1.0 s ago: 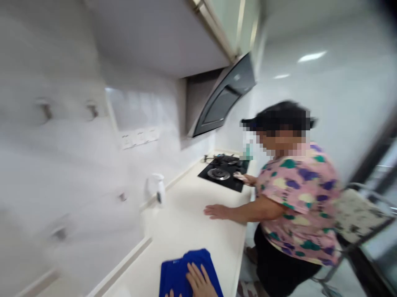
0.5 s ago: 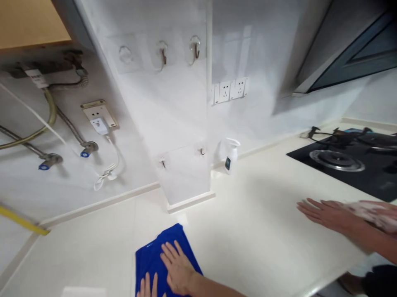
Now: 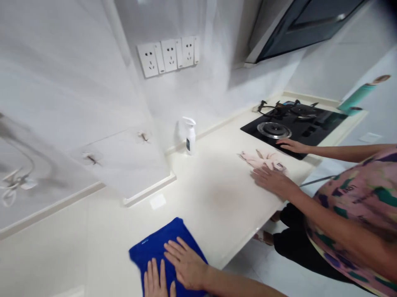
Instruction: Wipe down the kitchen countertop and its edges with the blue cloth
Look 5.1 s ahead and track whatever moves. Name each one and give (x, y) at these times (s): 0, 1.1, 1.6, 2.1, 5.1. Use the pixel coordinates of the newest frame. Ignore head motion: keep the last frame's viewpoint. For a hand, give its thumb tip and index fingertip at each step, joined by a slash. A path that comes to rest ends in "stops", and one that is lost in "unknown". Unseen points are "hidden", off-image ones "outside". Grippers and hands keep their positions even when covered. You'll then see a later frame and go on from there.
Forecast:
blue cloth: (167, 260) (226, 225) (205, 240) (207, 228) (116, 289)
left hand: (168, 281)/(163, 263) (217, 243)/(223, 227) (195, 258)/(199, 245) (201, 248)/(201, 228) outside/(101, 292)
right hand: (175, 276)/(164, 255) (237, 233)/(236, 216) (211, 248)/(210, 228) (206, 231)/(207, 214) (191, 253)/(183, 240)

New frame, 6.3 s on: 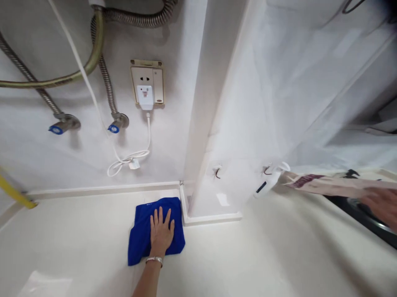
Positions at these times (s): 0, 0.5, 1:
blue cloth: (156, 229) (161, 205) (160, 231)
left hand: (172, 219)/(170, 207) (176, 196)/(175, 191) (179, 231)/(178, 219)

